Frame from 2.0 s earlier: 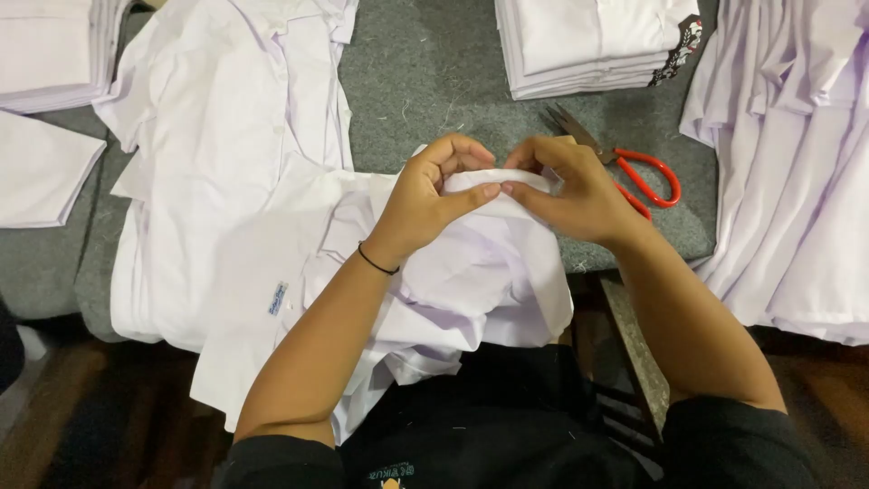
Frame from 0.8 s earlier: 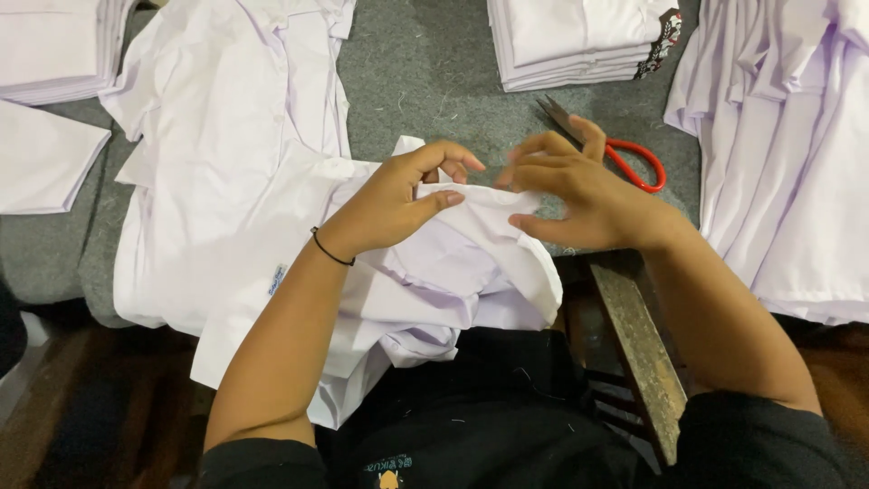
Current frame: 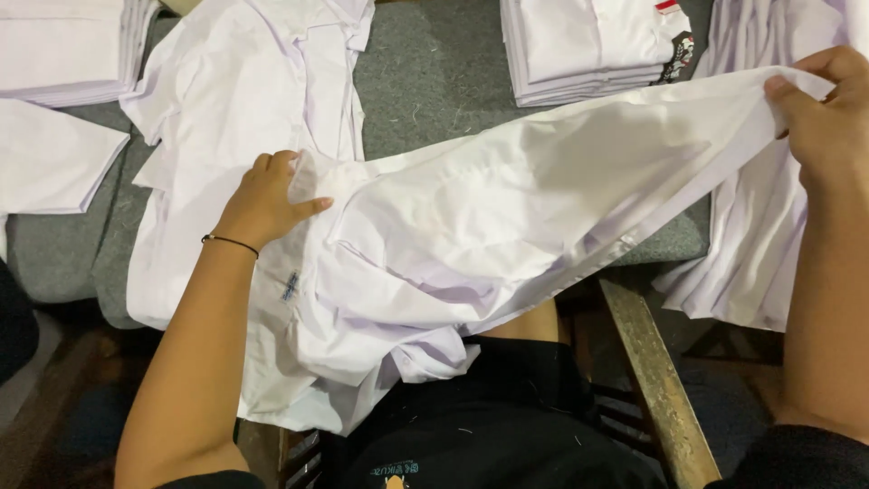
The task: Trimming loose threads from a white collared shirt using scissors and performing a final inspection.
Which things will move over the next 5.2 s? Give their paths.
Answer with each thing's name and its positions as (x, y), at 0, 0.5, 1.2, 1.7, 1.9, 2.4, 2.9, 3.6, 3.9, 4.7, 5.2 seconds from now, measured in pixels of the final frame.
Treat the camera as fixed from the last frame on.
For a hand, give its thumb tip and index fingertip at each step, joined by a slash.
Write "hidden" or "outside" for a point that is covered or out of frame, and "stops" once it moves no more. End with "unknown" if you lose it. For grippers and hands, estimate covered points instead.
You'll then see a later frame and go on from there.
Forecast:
white collared shirt: (455, 244) (431, 252) (420, 211) (438, 212) (439, 217) (435, 210) (442, 215) (454, 220) (449, 224) (409, 222) (484, 174)
left hand: (328, 203)/(296, 156) (313, 176)/(296, 166) (237, 103)/(212, 53) (440, 263)/(454, 251) (427, 270)/(451, 248) (435, 234)/(429, 231) (417, 181)/(418, 169) (409, 204)/(418, 195) (420, 244)/(432, 229) (210, 243)/(212, 251) (375, 7)/outside
right hand: (776, 80)/(795, 75) (505, 177)/(500, 134) (562, 43)/(567, 40) (490, 215)/(487, 207) (508, 203)/(507, 203) (532, 207)/(527, 193) (564, 219)/(565, 195) (622, 238)/(629, 241) (527, 198)/(549, 205) (437, 64)/(441, 65) (582, 23)/outside

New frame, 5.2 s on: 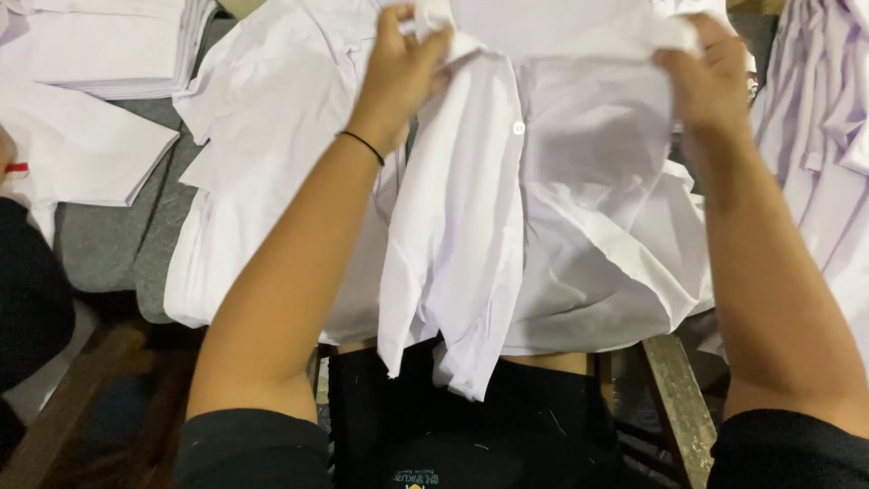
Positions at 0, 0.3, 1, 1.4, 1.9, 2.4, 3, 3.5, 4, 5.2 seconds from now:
white collared shirt: (536, 204) (533, 248) (540, 234) (526, 234) (514, 251) (521, 258) (516, 244) (516, 249) stops
left hand: (447, 31)/(427, 14) (470, 173)/(435, 95) (473, 135)/(473, 136) (482, 168)/(479, 165) (450, 194)/(454, 184) (470, 174)/(469, 174) (465, 175)/(464, 180) (462, 172)/(462, 180) (459, 170)/(461, 178) (460, 161)/(444, 183)
right hand: (656, 60)/(657, 34) (514, 203)/(526, 166) (555, 145)/(566, 147) (508, 119)/(522, 117) (474, 182)/(483, 178) (496, 177)/(493, 173) (471, 175)/(466, 175) (478, 167)/(484, 178) (461, 171)/(469, 165) (481, 174)/(481, 173)

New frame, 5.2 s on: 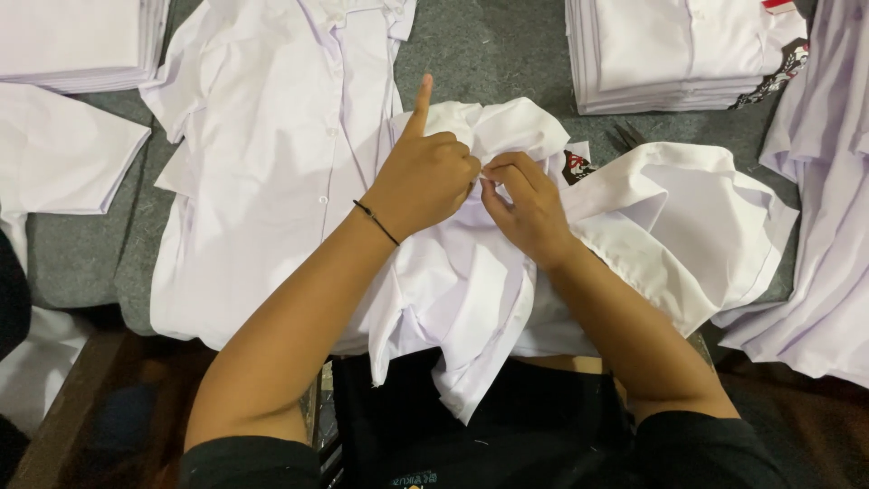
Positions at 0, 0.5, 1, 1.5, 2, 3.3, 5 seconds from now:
left hand: (464, 161)/(447, 187) (466, 163)/(455, 192) (462, 166)/(457, 192) (464, 164)/(465, 191) (471, 160)/(464, 182) (395, 130)/(406, 157) (282, 186)/(277, 184)
right hand: (488, 176)/(489, 176) (499, 169)/(491, 168) (500, 169)/(493, 175) (506, 170)/(496, 176) (496, 168)/(493, 161) (490, 202)/(499, 176) (803, 167)/(793, 162)

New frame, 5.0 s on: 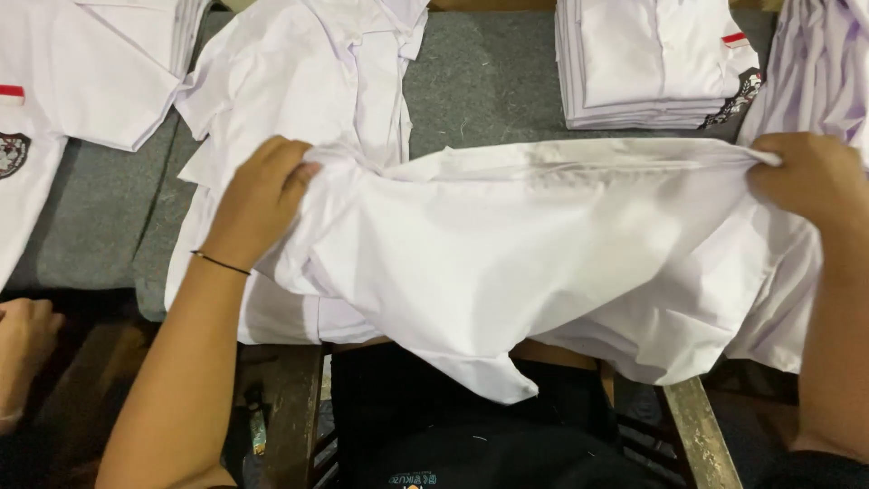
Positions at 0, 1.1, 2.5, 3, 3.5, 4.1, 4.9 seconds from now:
white collared shirt: (523, 251) (515, 275) (508, 280) (507, 280) (509, 279) (508, 276) (514, 271)
left hand: (314, 162)/(307, 163) (435, 202)/(436, 195) (437, 208)/(440, 212) (443, 215)/(443, 208) (441, 217)/(441, 216) (439, 211)/(438, 220) (462, 213)/(454, 201)
right hand: (768, 176)/(759, 172) (460, 233)/(459, 219) (444, 220)/(450, 220) (449, 217)/(452, 218) (453, 220)/(452, 212) (454, 215)/(458, 214) (522, 212)/(530, 191)

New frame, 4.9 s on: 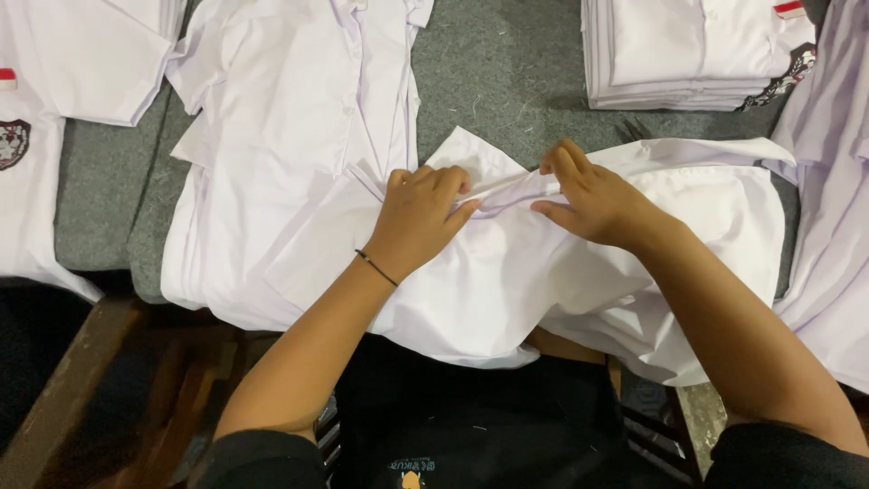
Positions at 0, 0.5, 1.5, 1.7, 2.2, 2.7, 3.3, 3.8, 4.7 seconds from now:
left hand: (474, 205)/(465, 192) (542, 188)/(539, 184) (533, 179)/(528, 182) (532, 180)/(531, 184) (539, 182)/(518, 194) (527, 165)/(518, 180) (520, 160)/(518, 169) (515, 151)/(517, 160) (520, 158)/(534, 158)
right hand: (539, 205)/(548, 182) (547, 216)/(548, 209) (532, 206)/(530, 193) (533, 205)/(531, 193) (586, 200)/(601, 205) (591, 199)/(591, 185) (522, 204)/(514, 199) (540, 213)/(531, 200) (609, 218)/(600, 191)

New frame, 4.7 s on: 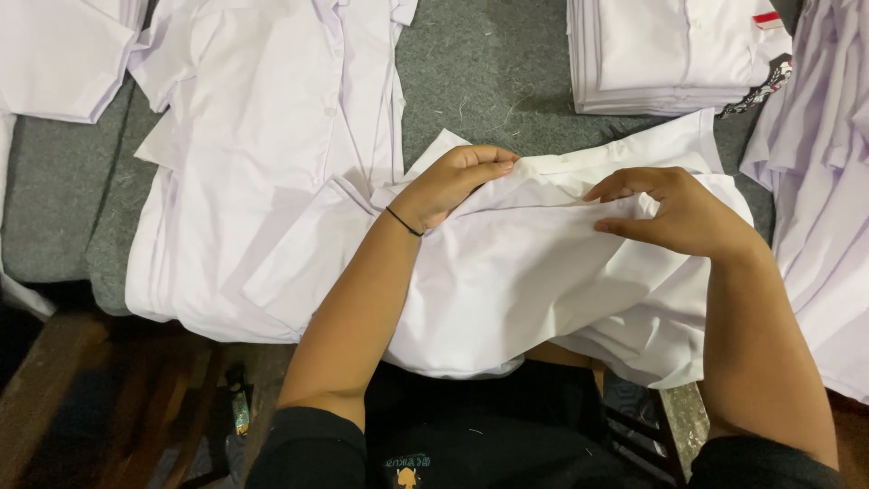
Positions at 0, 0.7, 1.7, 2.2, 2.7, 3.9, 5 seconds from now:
white collared shirt: (509, 272) (530, 272) (533, 260) (532, 260) (532, 259) (529, 264) (526, 265)
left hand: (511, 166)/(524, 166) (598, 158)/(564, 168) (581, 195)/(612, 165) (613, 182)/(618, 185) (613, 188)/(615, 194) (611, 207)/(610, 202) (594, 201)/(606, 199)
right hand: (600, 228)/(591, 201) (632, 216)/(630, 201) (610, 209)/(614, 194) (618, 212)/(623, 196) (615, 208)/(622, 199) (608, 203)/(611, 190) (605, 196)/(609, 195)

